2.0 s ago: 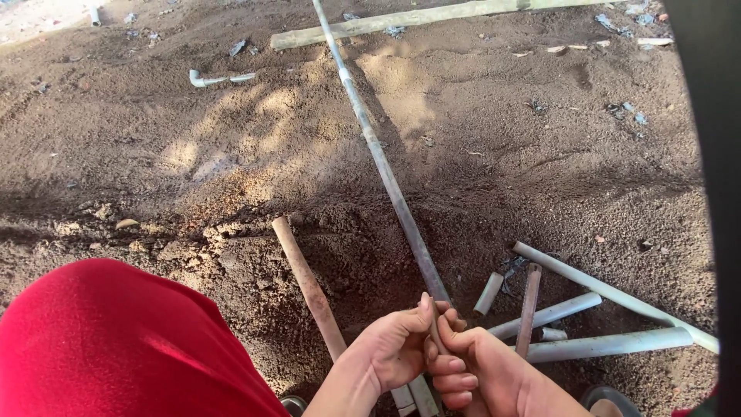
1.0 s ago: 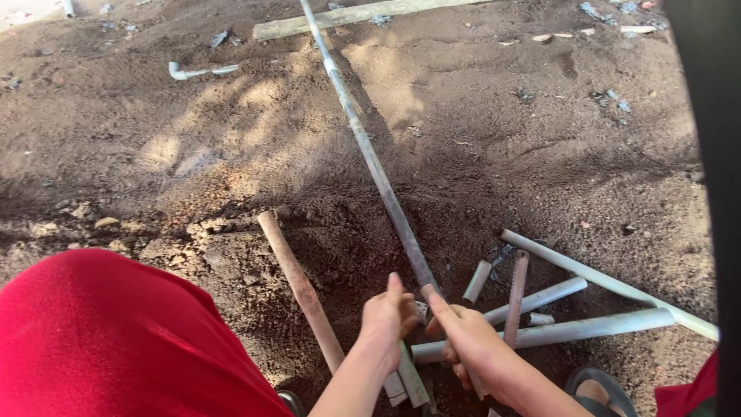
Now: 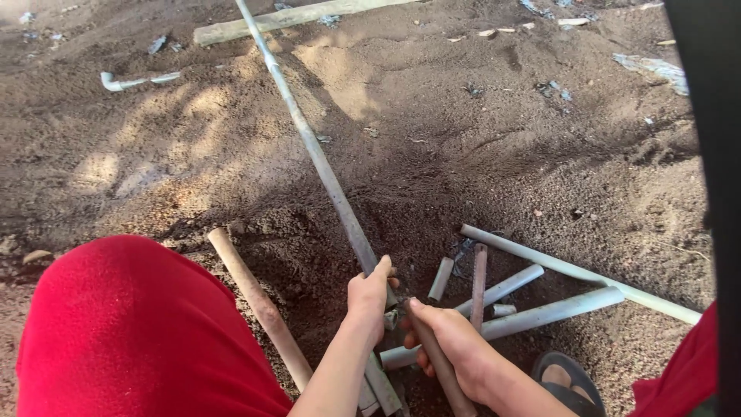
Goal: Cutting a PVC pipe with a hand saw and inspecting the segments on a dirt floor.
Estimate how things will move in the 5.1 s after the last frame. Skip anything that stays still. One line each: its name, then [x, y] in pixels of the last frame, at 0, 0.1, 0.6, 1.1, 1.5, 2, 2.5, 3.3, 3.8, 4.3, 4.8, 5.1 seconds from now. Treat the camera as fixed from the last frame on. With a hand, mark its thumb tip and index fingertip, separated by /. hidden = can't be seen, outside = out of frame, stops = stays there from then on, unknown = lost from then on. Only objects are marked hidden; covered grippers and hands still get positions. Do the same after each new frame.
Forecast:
short brown pipe piece: [440, 361] [436, 364] [423, 364] [424, 341] [426, 335] [439, 348] [425, 334] [411, 309] [416, 305] [395, 316] [372, 292] [363, 297]
long gray PVC pipe: [307, 136] [310, 134] [311, 127] [312, 128] [313, 127] [321, 128] [305, 140] stops
narrow hand saw: [477, 308] [477, 308] [477, 308] [477, 308] [477, 308] [477, 308] [477, 308] [477, 308] [477, 308] [474, 331] [451, 327] [410, 318]
left hand: [383, 260]/[393, 274] [387, 256]/[397, 275] [380, 232]/[397, 249] [370, 217]/[395, 227] [371, 216]/[394, 227] [390, 233]/[405, 246] [398, 260]/[395, 282] [380, 270]/[407, 277] [406, 270]/[428, 284] [383, 267]/[403, 285] [374, 265]/[386, 284] [361, 268]/[382, 307]
right hand: [418, 301]/[405, 330] [413, 298]/[394, 334] [397, 296]/[387, 321] [394, 290]/[386, 304] [405, 282]/[397, 299] [401, 299]/[401, 304] [402, 295]/[404, 310] [395, 306]/[397, 335] [400, 302]/[392, 333] [467, 340]/[504, 340] [456, 323]/[447, 328] [416, 305]/[416, 309]

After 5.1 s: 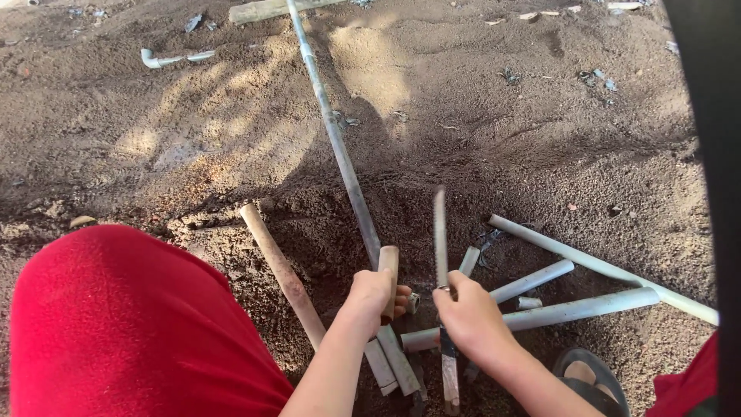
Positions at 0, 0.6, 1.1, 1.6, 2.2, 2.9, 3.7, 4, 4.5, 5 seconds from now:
short brown pipe piece: [388, 284] [382, 249] [387, 227] [357, 251] [366, 235] [375, 263] [375, 262] [358, 275] [368, 316] [401, 330]
narrow hand saw: [445, 301] [444, 292] [423, 240] [404, 223] [371, 191] [431, 305] [429, 316] [422, 324] [417, 354] [480, 333]
left hand: [388, 255]/[406, 295] [377, 247]/[386, 247] [396, 219]/[386, 223] [336, 224]/[347, 246] [338, 212]/[349, 218] [350, 237]/[348, 234] [359, 224]/[363, 216] [323, 224]/[354, 250] [329, 275]/[356, 295] [374, 272]/[383, 299]
right hand: [443, 294]/[442, 298] [438, 304]/[438, 303] [426, 301]/[419, 301] [421, 295]/[412, 291] [400, 281]/[392, 267] [437, 331]/[427, 328] [444, 347]/[441, 320] [433, 341]/[433, 322] [428, 369]/[437, 367] [490, 342]/[494, 350]

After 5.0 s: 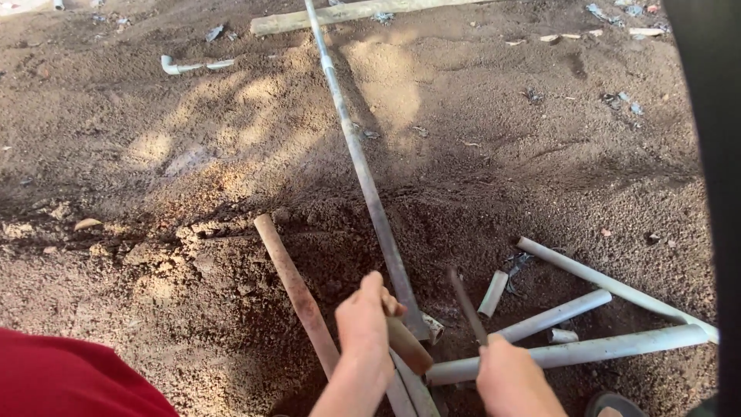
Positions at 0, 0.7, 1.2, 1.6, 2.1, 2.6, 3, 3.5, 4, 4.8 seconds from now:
short brown pipe piece: [399, 338] [412, 300] [413, 301] [419, 303] [421, 303] [427, 303] [427, 303] [428, 304] [427, 307] [422, 310]
narrow hand saw: [483, 341] [466, 349] [455, 356] [455, 346] [454, 335] [455, 338] [457, 338] [459, 337] [460, 349] [463, 354]
left hand: [373, 278]/[382, 306] [387, 247]/[409, 282] [391, 250]/[406, 286] [395, 248]/[413, 285] [400, 248]/[416, 283] [407, 246]/[420, 283] [407, 244]/[424, 279] [405, 235]/[421, 271] [402, 234]/[420, 264] [409, 238]/[421, 269]
right hand: [487, 354]/[490, 361] [473, 373]/[473, 370] [460, 373]/[458, 374] [457, 352]/[454, 376] [453, 342]/[451, 366] [454, 344]/[451, 370] [454, 343]/[450, 367] [456, 347]/[450, 355] [459, 354]/[455, 377] [450, 333]/[447, 366]

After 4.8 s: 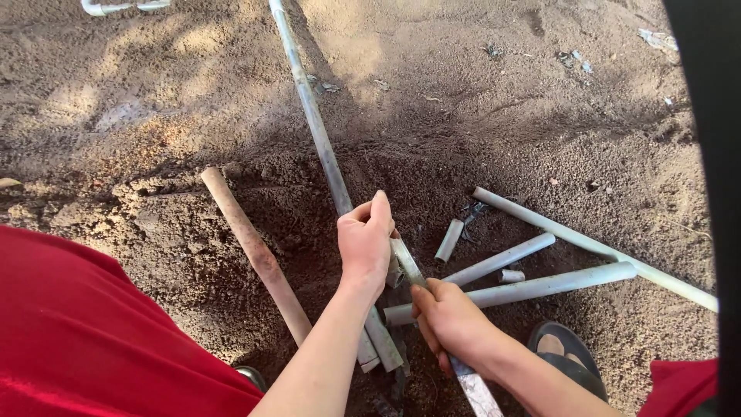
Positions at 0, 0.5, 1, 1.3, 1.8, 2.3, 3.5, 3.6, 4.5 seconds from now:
short brown pipe piece: [393, 266] [394, 269] [395, 270] hidden hidden hidden [335, 185] [326, 178] [320, 200]
narrow hand saw: [431, 306] [433, 307] [429, 312] [428, 306] [424, 311] [418, 314] [418, 247] [410, 251] [369, 258]
left hand: [379, 196]/[391, 227] [381, 197]/[393, 227] [387, 198]/[403, 218] [387, 199]/[404, 225] [389, 203]/[403, 237] [378, 203]/[400, 231] [303, 184]/[316, 181] [299, 183]/[313, 185] [299, 178]/[320, 180]
right hand: [419, 287]/[416, 318] [418, 285]/[414, 314] [416, 296]/[412, 325] [414, 286]/[410, 314] [414, 297]/[408, 323] [411, 300]/[406, 330] [402, 246]/[401, 263] [397, 258]/[407, 274] [371, 281]/[383, 292]

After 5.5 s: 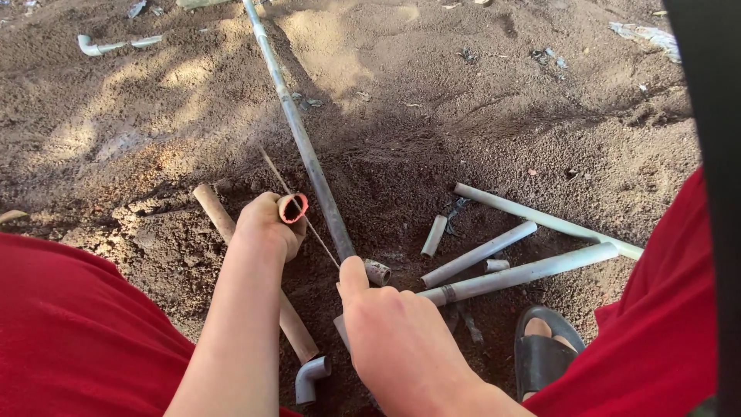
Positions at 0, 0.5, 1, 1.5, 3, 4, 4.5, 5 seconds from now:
short brown pipe piece: [291, 208] [292, 208] [313, 183] [319, 215] [303, 202] [279, 189] [295, 200] [352, 224]
narrow hand saw: [340, 266] [353, 271] [368, 258] [388, 249] [343, 258] [341, 261] [374, 259] [406, 301]
left hand: [275, 198]/[282, 204] [249, 216]/[262, 201] [253, 189]/[273, 179] [296, 155]/[314, 177] [287, 189]/[292, 190] [233, 172]/[210, 178] [251, 183]/[274, 178] [322, 186]/[325, 188]
right hand: [364, 318]/[365, 297] [349, 290]/[344, 294] [364, 269]/[348, 284] [374, 246]/[365, 273] [362, 315]/[366, 264] [365, 324]/[356, 282] [368, 276]/[367, 272] [400, 291]/[390, 298]

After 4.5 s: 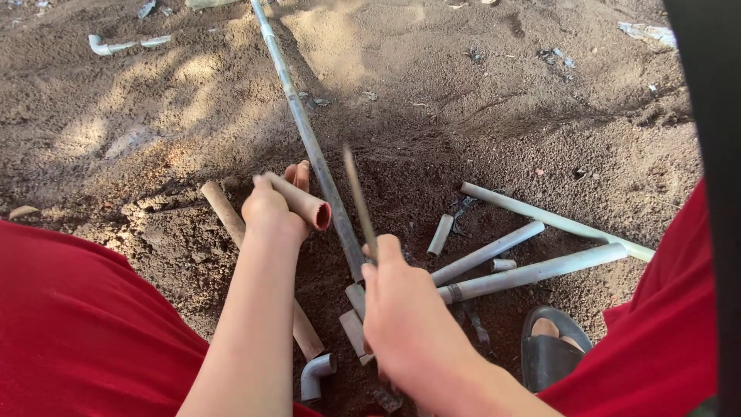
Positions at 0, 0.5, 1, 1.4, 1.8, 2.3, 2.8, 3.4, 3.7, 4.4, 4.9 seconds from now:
short brown pipe piece: [296, 198] [354, 222] [367, 245] [370, 248] [377, 253] [373, 246] [372, 251] [368, 239] stops
narrow hand saw: [375, 257] [408, 299] [406, 312] [406, 313] [404, 305] [404, 304] [403, 303] [417, 301] stops
left hand: [253, 181]/[276, 176] [324, 184]/[326, 186] [345, 204]/[354, 217] [346, 205]/[355, 218] [358, 209]/[366, 228] [352, 208]/[363, 223] [351, 207]/[365, 216] [361, 229]/[356, 216] [358, 237]/[364, 220] stops
right hand: [369, 273]/[368, 269] [401, 289]/[392, 296] [401, 298]/[388, 314] [401, 304]/[388, 308] [397, 292]/[390, 291] [393, 288]/[385, 292] [391, 286]/[382, 293] [409, 286]/[400, 298] [409, 296]/[410, 314] [396, 280]/[393, 301] [394, 268]/[388, 286]

